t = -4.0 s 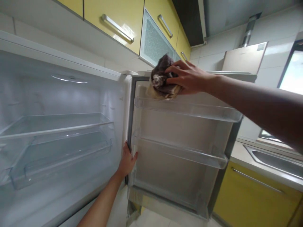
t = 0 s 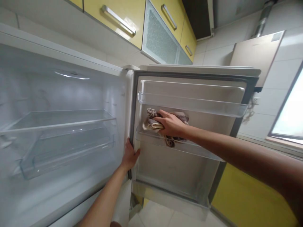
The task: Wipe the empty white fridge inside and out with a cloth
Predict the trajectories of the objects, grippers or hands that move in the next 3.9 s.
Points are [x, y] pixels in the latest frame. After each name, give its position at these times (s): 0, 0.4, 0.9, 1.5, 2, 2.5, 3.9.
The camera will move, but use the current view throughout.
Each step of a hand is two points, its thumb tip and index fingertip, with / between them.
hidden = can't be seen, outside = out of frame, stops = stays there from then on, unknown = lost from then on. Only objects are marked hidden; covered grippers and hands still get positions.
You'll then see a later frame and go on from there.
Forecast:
beige and brown patterned cloth: [163, 125] [161, 128] [143, 119] [158, 125] [160, 123] [190, 126] [173, 134]
white fridge door with clear shelves: [182, 136] [183, 135] [184, 136] [184, 135] [175, 133] [174, 130] [178, 133]
right hand: [157, 129]/[152, 121] [151, 130]/[147, 126] [132, 125]/[130, 122] [157, 133]/[147, 128] [158, 129]/[151, 127] [183, 134]/[175, 130] [172, 138]/[169, 136]

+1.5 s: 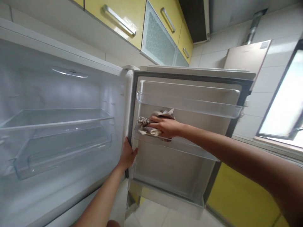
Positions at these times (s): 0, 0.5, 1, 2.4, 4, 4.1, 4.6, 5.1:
beige and brown patterned cloth: [156, 124] [159, 123] [187, 126] [171, 133] [176, 137] [192, 140] [162, 129] [174, 132]
white fridge door with clear shelves: [181, 134] [173, 132] [171, 129] [175, 132] [177, 134] [178, 134] [172, 128] [175, 130]
right hand: [156, 132]/[146, 127] [156, 128]/[150, 126] [180, 133]/[172, 129] [170, 136]/[167, 135] [175, 140]/[171, 139] [189, 141]/[183, 140] [158, 131]/[156, 130] [169, 131]/[169, 133]

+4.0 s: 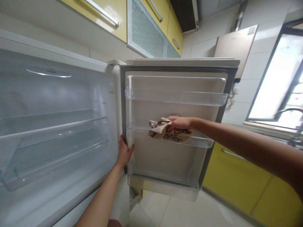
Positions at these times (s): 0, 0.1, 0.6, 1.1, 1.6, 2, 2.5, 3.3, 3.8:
beige and brown patterned cloth: [169, 131] [185, 131] [156, 124] [168, 125] [162, 117] [185, 117] [181, 119] [195, 122] [186, 128]
white fridge door with clear shelves: [171, 127] [172, 127] [167, 122] [170, 124] [167, 124] [165, 121] [164, 123] [167, 122] [169, 123]
right hand: [168, 133]/[164, 132] [181, 133]/[176, 133] [151, 126]/[150, 125] [163, 125]/[163, 127] [166, 116]/[158, 111] [190, 116]/[186, 114] [186, 118]/[182, 114] [203, 120]/[203, 123] [195, 129]/[188, 126]

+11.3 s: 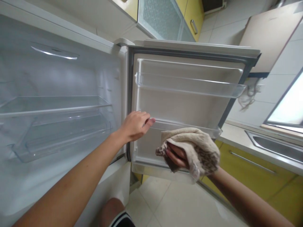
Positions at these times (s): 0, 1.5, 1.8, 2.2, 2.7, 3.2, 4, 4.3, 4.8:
beige and brown patterned cloth: [190, 151] hidden hidden [140, 158] [189, 152] [203, 163] [257, 77] [235, 114] [200, 164]
white fridge door with clear shelves: [182, 113] [183, 115] [182, 116] [183, 116] [181, 117] [182, 117] [175, 114] stops

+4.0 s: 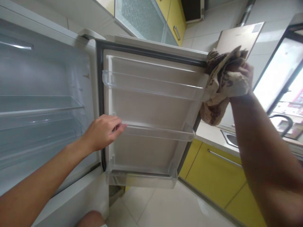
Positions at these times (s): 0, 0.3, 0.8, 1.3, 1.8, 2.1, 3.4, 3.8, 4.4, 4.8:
beige and brown patterned cloth: [223, 82] [207, 117] [179, 167] [153, 175] [123, 183] [140, 185] hidden hidden [111, 170] [106, 163]
white fridge door with clear shelves: [151, 117] [152, 115] [151, 115] [154, 116] [158, 126] [159, 126] [162, 123] [161, 123] [160, 124] [161, 128]
left hand: [126, 125]/[116, 132] [126, 126]/[116, 132] [128, 124]/[120, 130] [127, 124]/[119, 130] [119, 126]/[113, 131] [117, 126]/[112, 131] [124, 125]/[118, 129] [124, 125]/[118, 128] [123, 127]/[115, 131] [120, 127]/[112, 131]
right hand: [230, 69]/[223, 67] [215, 103]/[212, 103] [183, 160]/[183, 157] [145, 173]/[144, 172] [113, 179]/[111, 180] [128, 185]/[122, 181] unknown

